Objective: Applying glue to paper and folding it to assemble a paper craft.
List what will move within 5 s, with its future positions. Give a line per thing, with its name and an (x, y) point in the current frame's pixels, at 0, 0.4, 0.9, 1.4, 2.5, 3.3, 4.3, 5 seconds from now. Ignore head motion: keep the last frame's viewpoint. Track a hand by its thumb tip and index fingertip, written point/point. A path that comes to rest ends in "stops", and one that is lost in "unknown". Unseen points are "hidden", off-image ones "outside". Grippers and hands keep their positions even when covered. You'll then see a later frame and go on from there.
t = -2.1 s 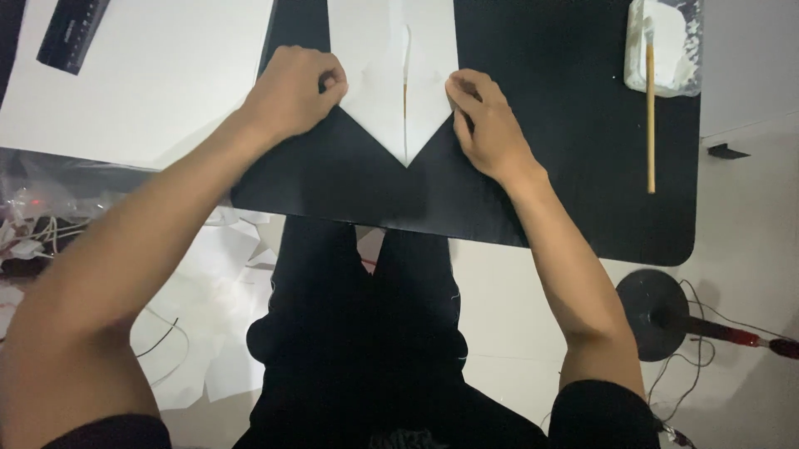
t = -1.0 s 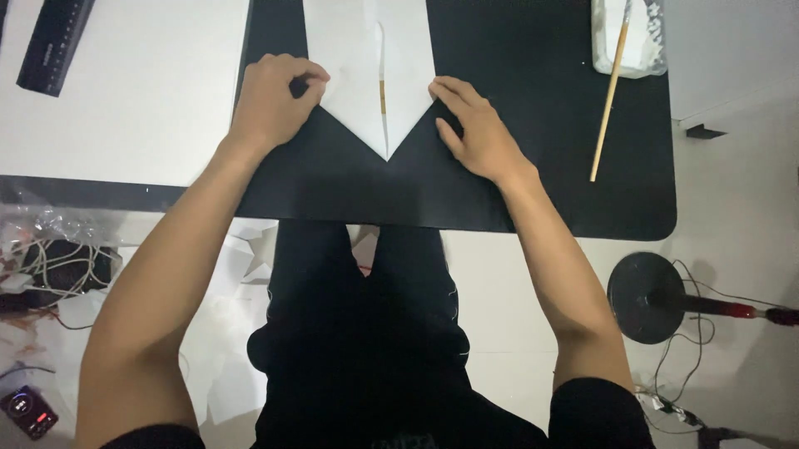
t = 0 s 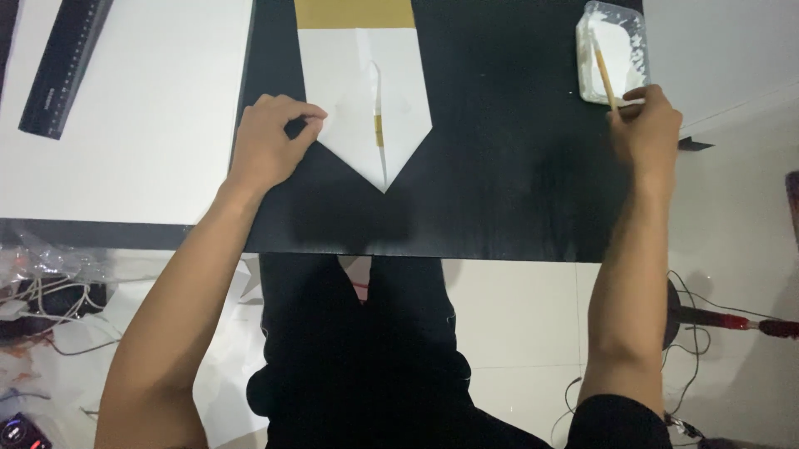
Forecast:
wooden-handled glue brush: (608, 87) (607, 91) (606, 97) (614, 98) (717, 40) (662, 74) (575, 97) (536, 71)
left hand: (317, 119)/(326, 118) (316, 120)/(323, 117) (317, 124)/(324, 123) (324, 131)/(328, 124) (335, 102)/(337, 101) (361, 109)/(358, 94) (369, 108)/(369, 95) (379, 111)/(377, 92)
right hand: (611, 114)/(626, 98) (522, 70)/(522, 52) (602, 50)/(607, 10) (603, 114)/(618, 88) (739, 66)/(741, 58) (687, 104)/(693, 98) (603, 106)/(603, 103) (505, 70)/(506, 66)

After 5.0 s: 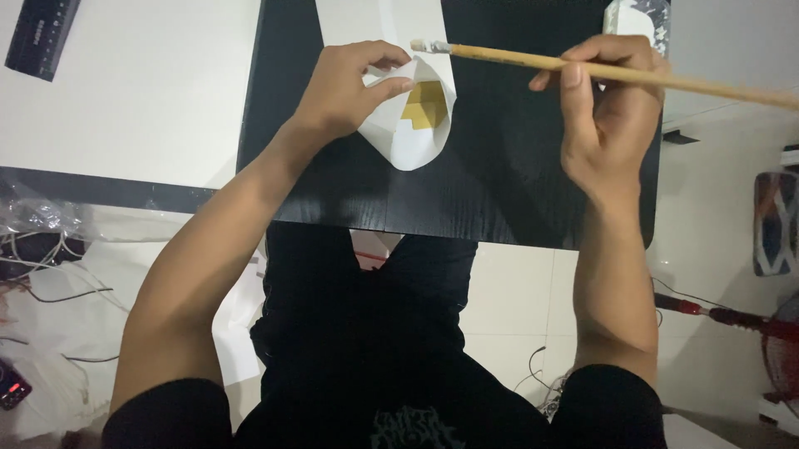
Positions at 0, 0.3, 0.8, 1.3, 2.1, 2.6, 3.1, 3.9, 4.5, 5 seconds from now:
wooden-handled glue brush: (605, 72) (598, 70) (592, 73) (623, 71) (683, 107) (642, 108) (633, 111) stops
left hand: (410, 83)/(409, 62) (410, 83)/(409, 63) (408, 81)/(408, 62) (422, 90)/(412, 61) (416, 65)/(411, 67) (423, 74)/(414, 74) (350, 201)/(358, 154) (191, 209)/(197, 207) (310, 199)/(309, 193) (336, 220)/(331, 207)
right hand: (568, 65)/(567, 59) (545, 62)/(544, 54) (542, 65)/(539, 59) (641, 80)/(645, 67) (685, 99)/(682, 94) (635, 114)/(660, 93) (610, 140)/(652, 116) (598, 153)/(640, 127) (591, 154)/(617, 132) (450, 101)/(458, 71)

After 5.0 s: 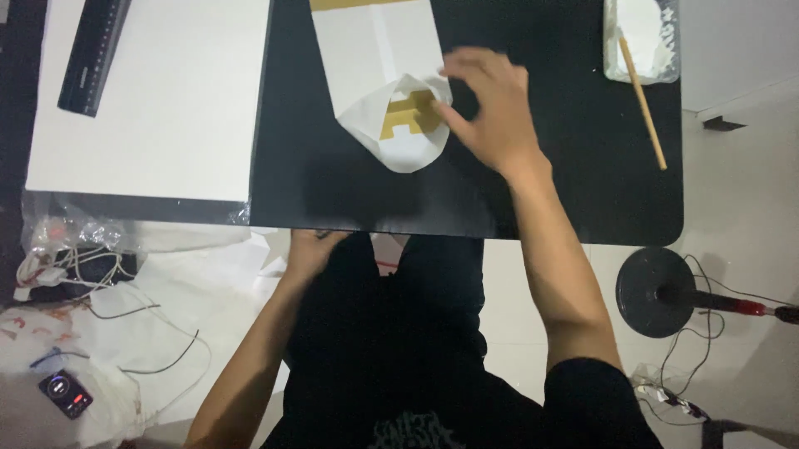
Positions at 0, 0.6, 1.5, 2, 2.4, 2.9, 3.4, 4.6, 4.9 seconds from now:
left hand: (347, 231)/(343, 219) (355, 234)/(349, 222) (349, 238)/(340, 217) (342, 235)/(335, 210) (340, 232)/(338, 215) (340, 230)/(342, 223) (336, 230)/(339, 232) (320, 162)/(333, 156) (328, 123)/(334, 107)
right hand: (439, 106)/(442, 77) (398, 81)/(398, 82) (396, 83)/(391, 90) (421, 124)/(431, 90) (563, 233)/(563, 228) (556, 267)/(545, 232) (469, 316)/(446, 296) (403, 89)/(393, 39) (404, 85)/(396, 41)

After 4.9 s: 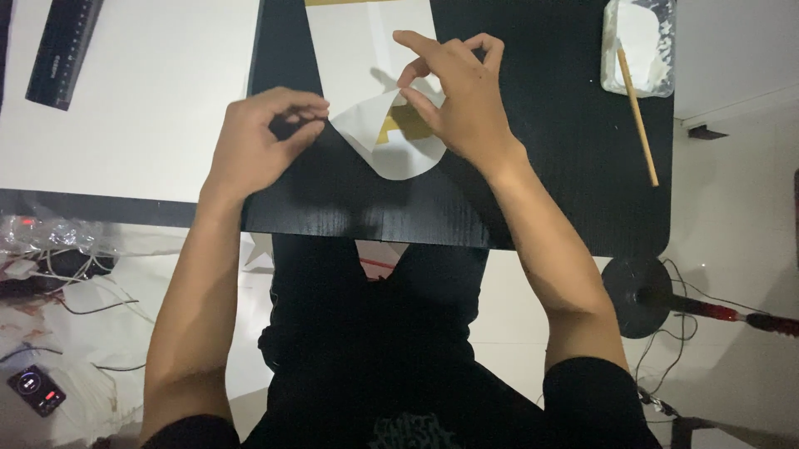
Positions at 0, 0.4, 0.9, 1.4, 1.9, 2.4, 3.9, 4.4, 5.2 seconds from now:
left hand: (322, 125)/(328, 108) (334, 113)/(340, 92) (337, 113)/(339, 103) (340, 108)/(341, 104) (333, 103)/(341, 112) (338, 109)/(342, 106) (332, 125)/(335, 108) (332, 121)/(331, 117) (322, 124)/(335, 118)
right hand: (402, 87)/(396, 41) (403, 87)/(396, 39) (456, 107)/(451, 98) (449, 95)/(445, 90) (443, 103)/(439, 96) (448, 112)/(441, 97) (454, 133)/(437, 107) (442, 157)/(422, 145) (434, 174)/(409, 178)

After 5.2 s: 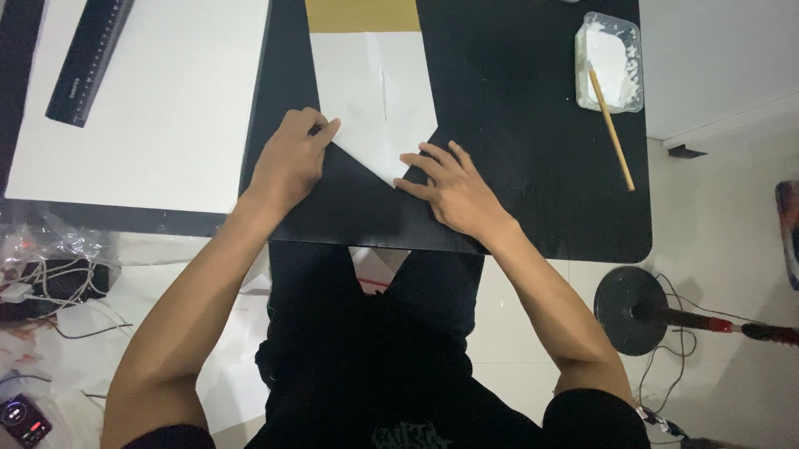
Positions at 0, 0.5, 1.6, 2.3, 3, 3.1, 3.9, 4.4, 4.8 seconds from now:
white and gold folded paper bag: (375, 77) (376, 77) (379, 99) (374, 81) (373, 88) (373, 89) (376, 81) stops
left hand: (320, 138)/(332, 133) (320, 136)/(337, 127) (318, 141)/(333, 122) (330, 129)/(336, 121) (330, 129)/(334, 123) (330, 129)/(335, 123) (328, 130)/(334, 118) (328, 126)/(334, 119) (332, 116)/(336, 101)
right hand: (425, 182)/(401, 186) (331, 184)/(334, 141) (379, 226)/(388, 189) (346, 111)/(346, 106) (359, 96)/(366, 96) (366, 88)/(372, 83) (416, 110)/(418, 113) (412, 100)/(416, 106) (420, 111)/(419, 113)

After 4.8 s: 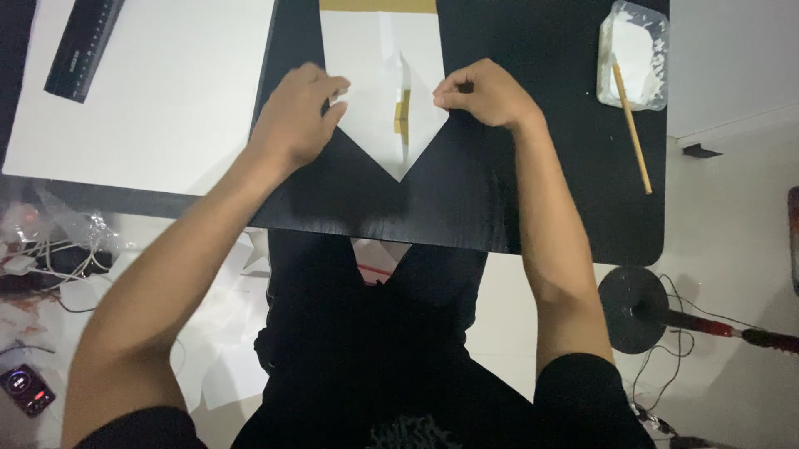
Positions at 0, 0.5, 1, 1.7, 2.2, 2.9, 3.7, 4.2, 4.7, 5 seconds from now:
left hand: (344, 100)/(348, 84) (443, 82)/(432, 84) (429, 91)/(420, 72) (409, 72)/(406, 38) (392, 40)/(389, 45) (401, 52)/(394, 68) (395, 41)/(392, 47) (346, 96)/(348, 100) stops
right hand: (435, 98)/(434, 101) (434, 99)/(456, 111) (435, 99)/(434, 104) (434, 102)/(434, 104) (432, 92)/(428, 88) (399, 60)/(401, 45) (423, 54)/(423, 44) (441, 108)/(438, 102) (437, 102)/(434, 94) (416, 66)/(409, 71)

